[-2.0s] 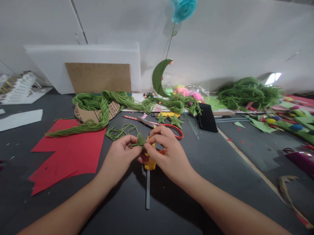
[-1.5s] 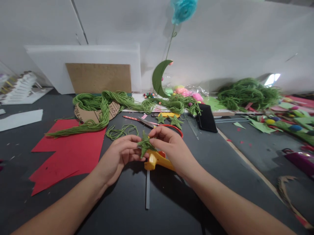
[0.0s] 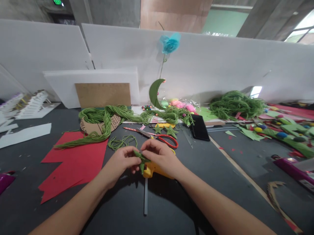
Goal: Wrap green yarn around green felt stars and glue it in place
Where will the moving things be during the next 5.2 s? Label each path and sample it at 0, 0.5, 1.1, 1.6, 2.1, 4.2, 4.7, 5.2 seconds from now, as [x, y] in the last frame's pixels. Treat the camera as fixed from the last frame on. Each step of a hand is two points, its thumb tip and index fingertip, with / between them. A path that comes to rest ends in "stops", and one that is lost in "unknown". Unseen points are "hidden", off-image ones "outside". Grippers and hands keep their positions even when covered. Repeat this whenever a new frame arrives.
green yarn-wrapped star: [142, 160] [138, 152] [139, 151] [140, 154] [132, 142] [129, 144] stops
yellow hot glue gun: [151, 169] [151, 169] [151, 169] [151, 169] [151, 169] [157, 161] [159, 158] [161, 155]
left hand: [142, 160]/[141, 157] [137, 154]/[137, 152] [140, 155]/[139, 153] [142, 155]/[139, 154] [132, 144]/[130, 143] [132, 147]/[125, 145] stops
right hand: [145, 151]/[143, 151] [143, 154]/[143, 155] [145, 154]/[147, 159] [145, 153]/[147, 158] [160, 136]/[163, 147] [148, 165]/[153, 170] unknown

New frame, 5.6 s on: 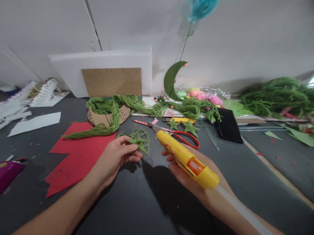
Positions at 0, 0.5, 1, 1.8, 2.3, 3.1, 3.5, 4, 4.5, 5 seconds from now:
green yarn-wrapped star: [138, 142] [141, 144] [139, 142] [140, 146] [142, 152] [144, 151] [142, 149] [145, 152] stops
yellow hot glue gun: [188, 161] [175, 177] [174, 181] [159, 169] [154, 175] stops
left hand: [138, 146]/[134, 143] [141, 147]/[135, 145] [140, 146]/[134, 143] [142, 149]/[135, 146] [147, 156]/[139, 152] [146, 157]/[140, 153] [145, 155]/[138, 152] [146, 160]/[141, 154] [144, 157]/[138, 158] [145, 157]/[138, 157]
right hand: [172, 162]/[171, 163] [165, 175]/[170, 177] [166, 177]/[171, 178] [166, 157]/[164, 159] [154, 152]/[152, 156] [151, 155]/[151, 160] [150, 154]/[148, 157] [153, 152]/[151, 150] [156, 152]/[153, 143] [153, 154]/[154, 159]

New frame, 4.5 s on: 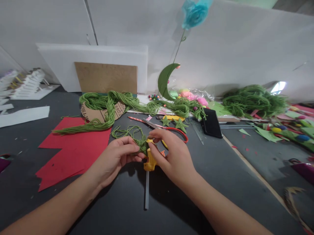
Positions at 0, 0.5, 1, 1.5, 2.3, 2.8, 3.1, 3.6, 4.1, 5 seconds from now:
green yarn-wrapped star: [142, 146] [143, 144] [142, 145] [141, 146] [141, 148] [140, 152] [140, 150] [142, 145] [140, 153] [141, 150]
left hand: [141, 147]/[136, 148] [142, 148]/[136, 148] [144, 150]/[140, 139] [143, 148]/[138, 143] [140, 150]/[140, 144] [139, 153]/[139, 147] [140, 150]/[137, 145] [142, 149]/[137, 144] [140, 154]/[135, 151] [139, 152]/[134, 147]
right hand: [152, 143]/[149, 135] [150, 145]/[150, 149] [149, 146]/[151, 151] [148, 149]/[148, 154] [150, 149]/[149, 153] [146, 153]/[145, 158] [147, 150]/[145, 154] [151, 148]/[147, 151] [146, 152]/[142, 158] [148, 149]/[146, 152]

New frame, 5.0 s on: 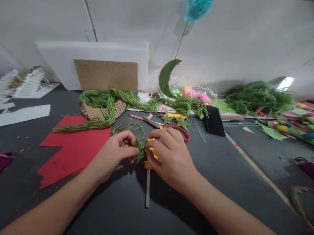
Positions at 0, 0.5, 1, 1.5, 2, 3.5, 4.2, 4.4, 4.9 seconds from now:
left hand: [140, 150]/[134, 145] [144, 150]/[137, 141] [143, 151]/[138, 145] [141, 148]/[136, 145] [142, 147]/[138, 139] [144, 150]/[140, 147] [144, 150]/[143, 151] stops
right hand: [149, 147]/[147, 150] [151, 149]/[151, 153] [150, 151]/[150, 157] [151, 144]/[150, 151] [151, 146]/[149, 151] [151, 149]/[150, 155] [150, 149]/[150, 155] [150, 151]/[150, 156] [152, 146]/[147, 147]

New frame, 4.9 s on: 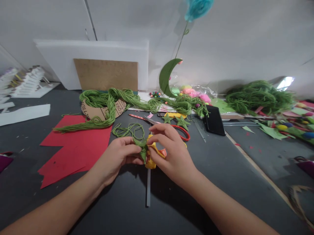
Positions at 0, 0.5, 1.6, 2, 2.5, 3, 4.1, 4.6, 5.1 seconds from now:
right hand: [153, 146]/[148, 147] [150, 148]/[148, 151] [153, 149]/[153, 140] [151, 154]/[149, 135] [149, 155]/[148, 136] [150, 147]/[152, 135] [148, 148]/[148, 143] [149, 147]/[152, 146] [148, 148]/[153, 148]

